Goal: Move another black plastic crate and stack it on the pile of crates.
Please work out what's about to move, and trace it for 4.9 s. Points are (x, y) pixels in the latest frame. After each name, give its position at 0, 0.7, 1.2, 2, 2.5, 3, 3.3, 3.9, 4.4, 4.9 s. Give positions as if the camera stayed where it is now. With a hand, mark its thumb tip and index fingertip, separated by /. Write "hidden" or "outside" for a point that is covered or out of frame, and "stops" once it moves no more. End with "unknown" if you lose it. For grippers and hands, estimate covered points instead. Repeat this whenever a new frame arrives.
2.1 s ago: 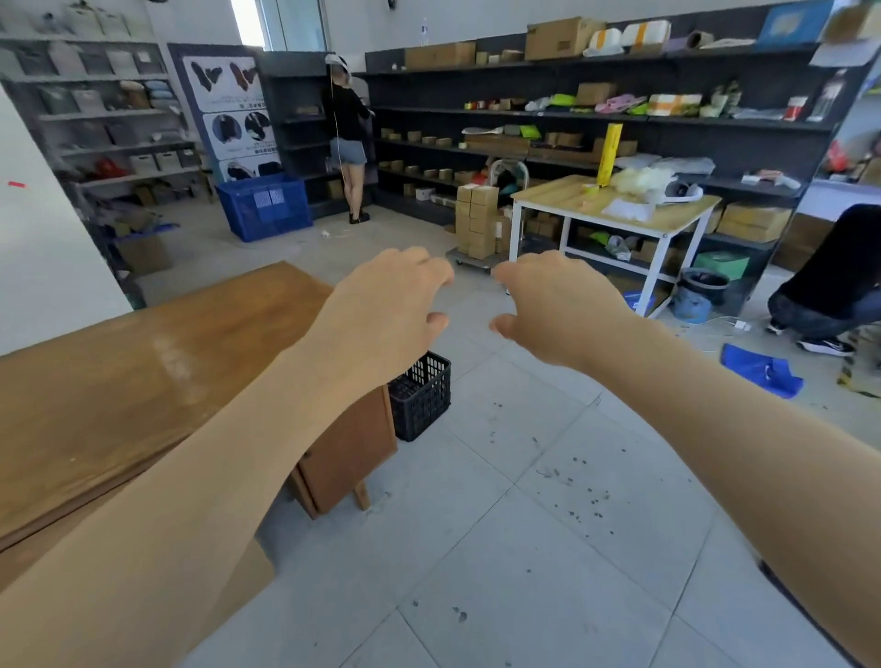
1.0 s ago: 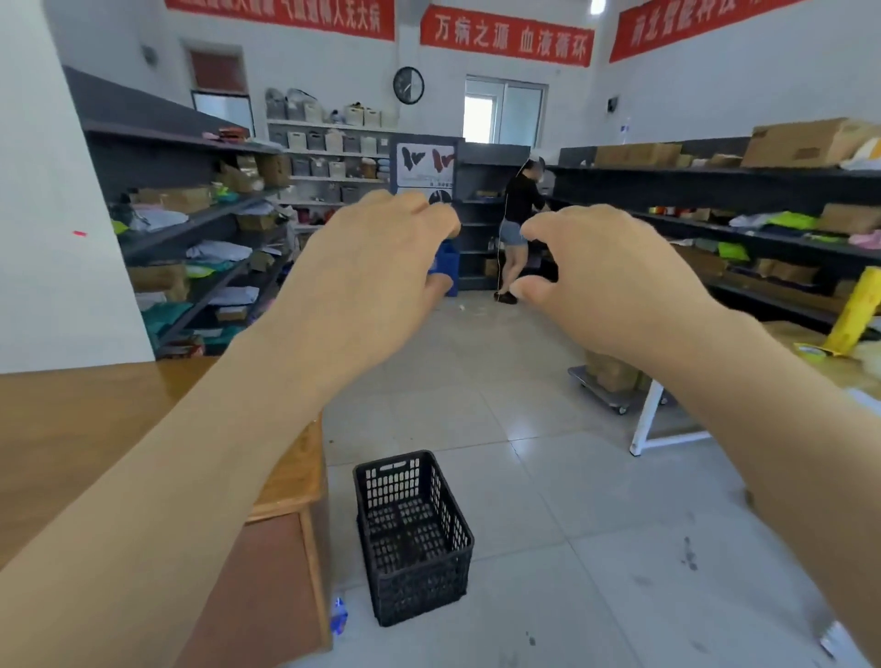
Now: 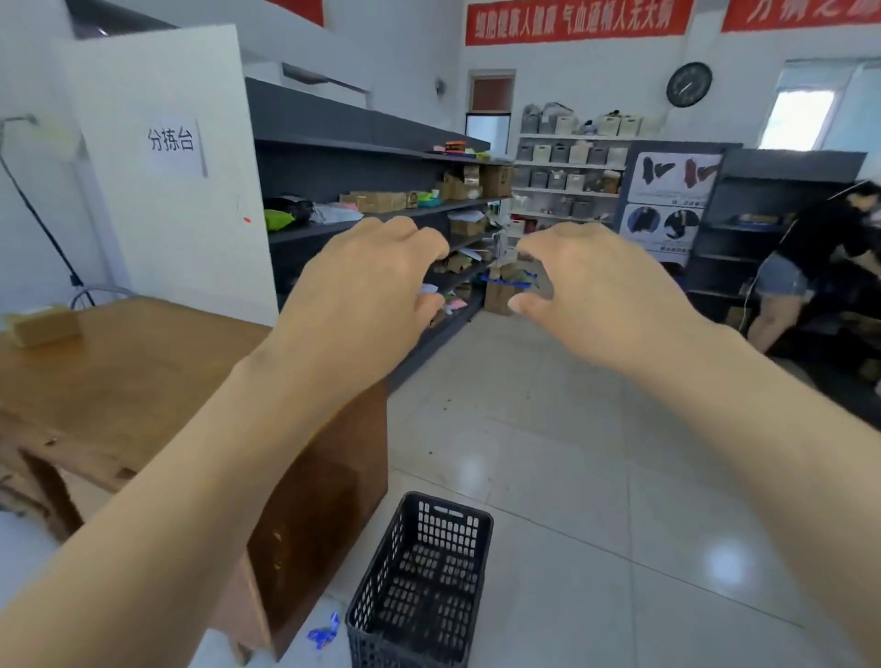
black plastic crate: (421, 590) (421, 590) (421, 590) (421, 590) (421, 590) (426, 588) (421, 594) (425, 595) (446, 553) (456, 523)
left hand: (444, 274)/(448, 226) (559, 263)/(543, 238) (524, 253)/(509, 230) (484, 345)/(466, 341) (440, 524)/(427, 531) (413, 621)/(400, 644) (409, 628)/(400, 654) (388, 639)/(403, 640) (415, 596)/(436, 594) (456, 581)/(484, 570)
right hand: (505, 289)/(522, 250) (567, 260)/(555, 235) (532, 248)/(517, 229) (485, 334)/(469, 324) (457, 467)/(446, 460) (445, 514)/(435, 502) (444, 508)/(440, 499) (439, 496)/(445, 507) (452, 441)/(462, 451) (442, 376)/(456, 389)

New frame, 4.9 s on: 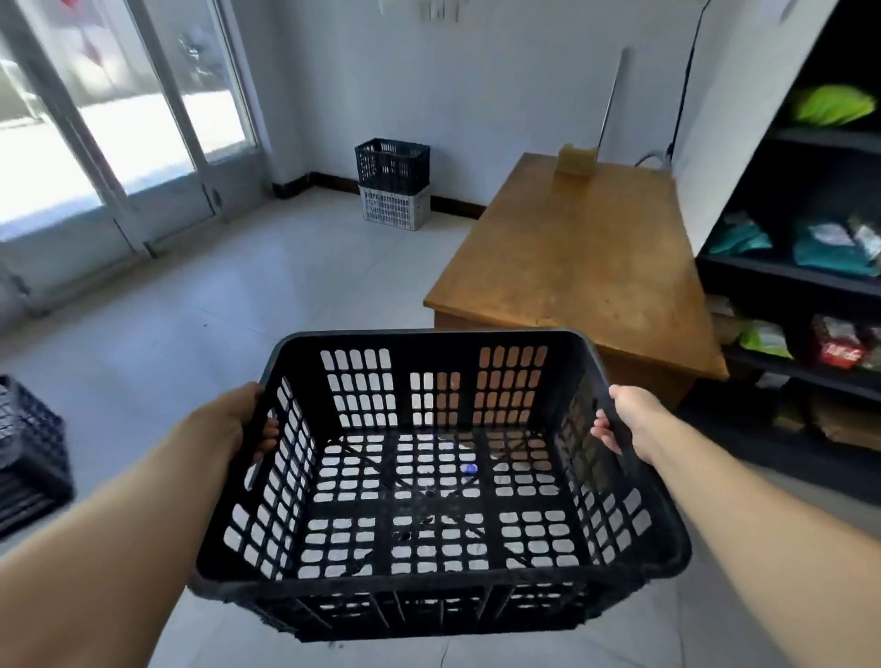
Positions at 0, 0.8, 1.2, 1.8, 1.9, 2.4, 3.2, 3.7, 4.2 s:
black plastic crate: (438, 479) (221, 342) (196, 249) (233, 173) (248, 166) (285, 124) (331, 92) (346, 84) (364, 81)
left hand: (270, 394)/(275, 418) (19, 281)/(30, 314) (2, 205)/(18, 230) (125, 120)/(131, 137) (148, 116)/(154, 131) (209, 86)/(214, 96) (280, 62)/(283, 70) (301, 60)/(303, 65) (325, 58)/(326, 64)
right hand: (611, 387)/(595, 414) (382, 246)/(371, 257) (322, 181)/(310, 187) (340, 146)/(330, 149) (348, 141)/(339, 144) (365, 106)/(358, 106) (394, 82)/(390, 86) (399, 72)/(395, 76) (412, 72)/(408, 75)

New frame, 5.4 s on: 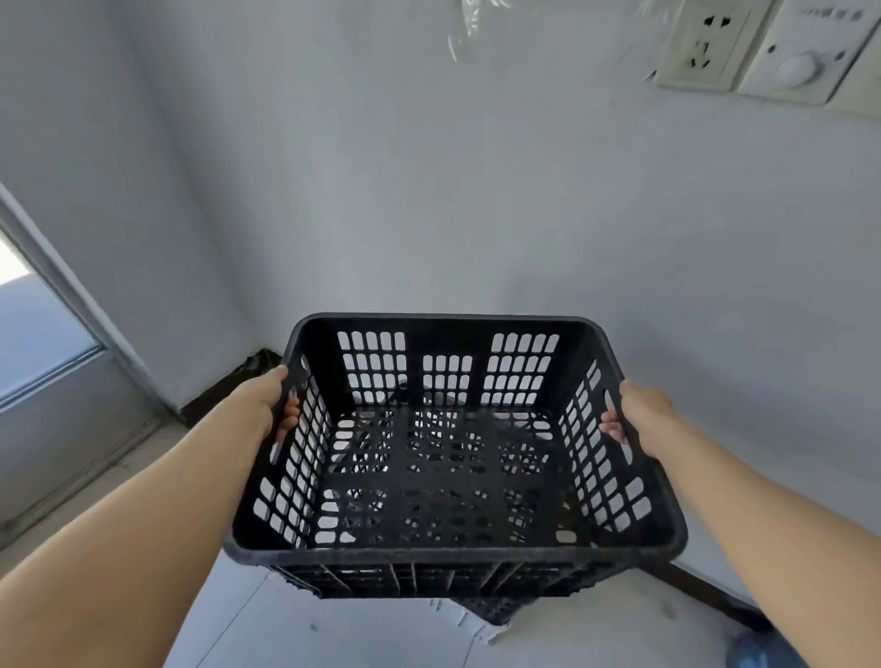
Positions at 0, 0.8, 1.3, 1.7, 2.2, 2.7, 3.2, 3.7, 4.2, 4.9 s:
black plastic crate: (452, 453) (461, 427) (455, 435) (442, 447) (448, 462) (436, 473) (436, 480) (431, 491) (429, 495) (433, 484)
left hand: (286, 363)/(294, 397) (343, 394)/(337, 408) (393, 447)/(387, 429) (385, 514)/(399, 496) (357, 492)/(376, 499) (349, 483)/(366, 487) (402, 538)/(428, 516) (398, 537)/(407, 508) (392, 512)/(388, 485) (392, 504)/(391, 473)
right hand: (624, 389)/(608, 413) (574, 384)/(579, 403) (513, 446)/(531, 432) (499, 513)/(526, 470) (500, 534)/(513, 486) (530, 572)/(552, 571) (512, 531)/(579, 533) (502, 540)/(583, 552) (485, 547)/(564, 573) (496, 552)/(559, 567)

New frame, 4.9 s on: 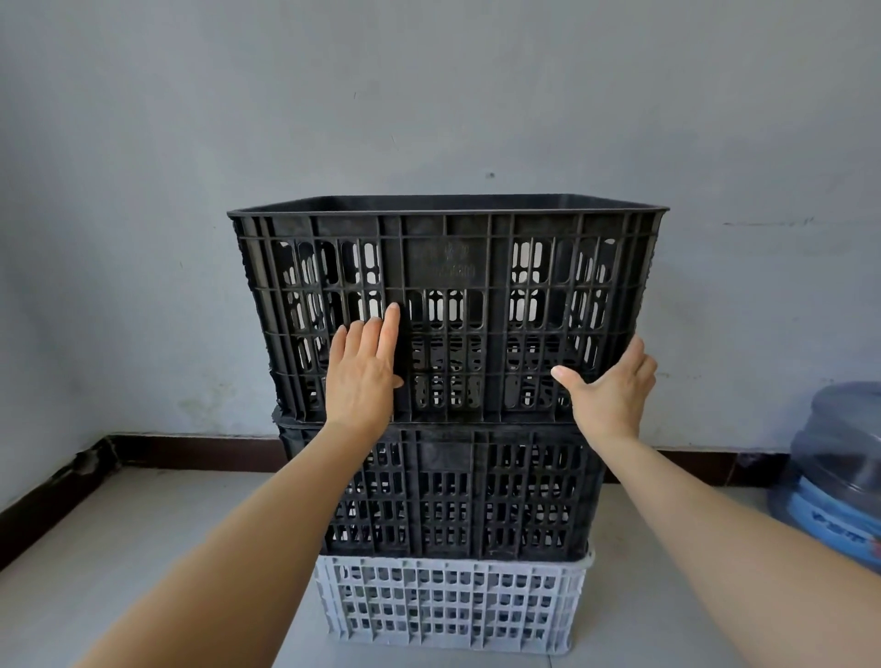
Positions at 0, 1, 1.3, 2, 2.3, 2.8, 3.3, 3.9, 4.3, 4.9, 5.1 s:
black plastic crate: (446, 314) (435, 311) (437, 307) (436, 305) (436, 305) (450, 223) (450, 223) (450, 223) (450, 223) hidden hidden
left hand: (395, 387)/(387, 309) (386, 376)/(385, 307) (402, 275)/(388, 194) (403, 273)/(390, 200) (403, 274)/(388, 200) outside outside unknown
right hand: (557, 367)/(634, 337) (517, 352)/(532, 322) (482, 257)/(502, 193) (457, 265)/(485, 205) (458, 267)/(485, 204) outside outside unknown

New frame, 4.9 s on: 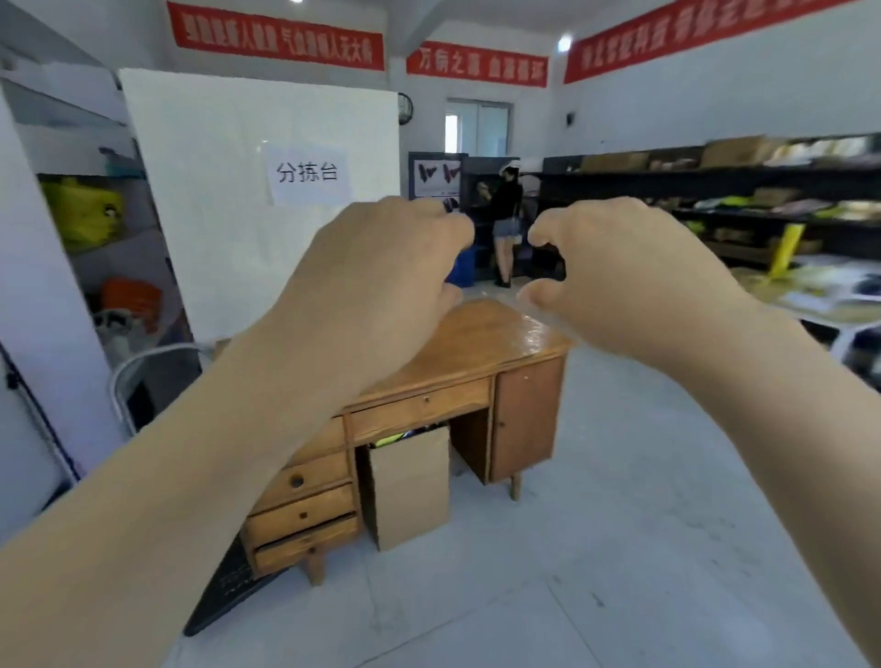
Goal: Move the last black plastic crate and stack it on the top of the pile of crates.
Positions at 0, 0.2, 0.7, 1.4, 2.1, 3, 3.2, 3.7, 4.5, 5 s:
left hand: (458, 270)/(460, 233) (636, 266)/(637, 227) (746, 242)/(751, 224) outside outside outside outside outside outside outside
right hand: (517, 269)/(525, 239) (676, 271)/(689, 246) (809, 255)/(839, 245) outside outside outside outside outside outside outside

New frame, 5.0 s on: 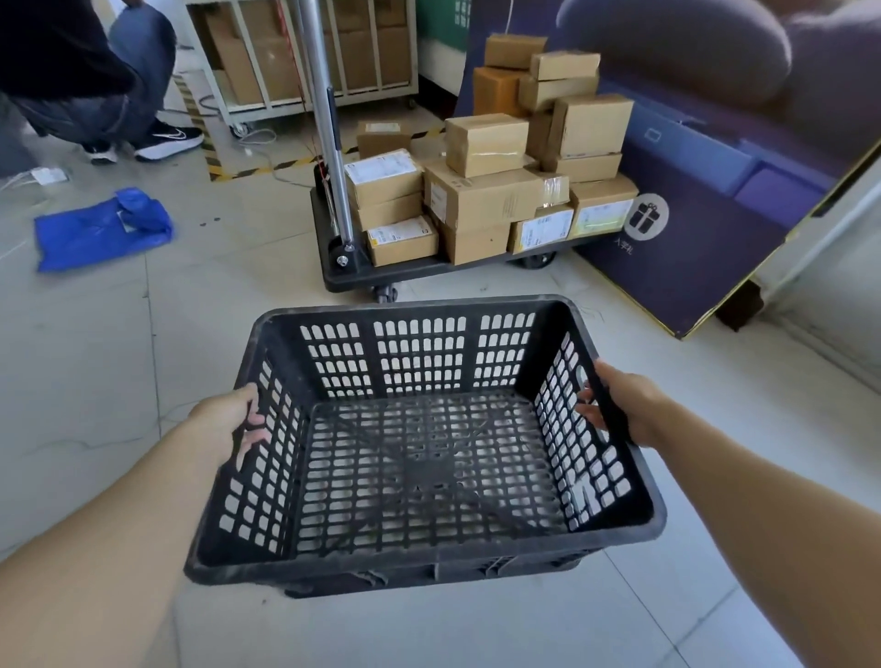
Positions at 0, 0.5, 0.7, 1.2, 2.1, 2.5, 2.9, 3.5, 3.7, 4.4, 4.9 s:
black plastic crate: (427, 448) (464, 443) (483, 399) hidden hidden hidden hidden hidden hidden hidden hidden
left hand: (259, 393)/(264, 408) (201, 337)/(210, 381) (45, 196)/(38, 238) unknown
right hand: (591, 361)/(582, 389) (722, 301)/(708, 331) outside unknown

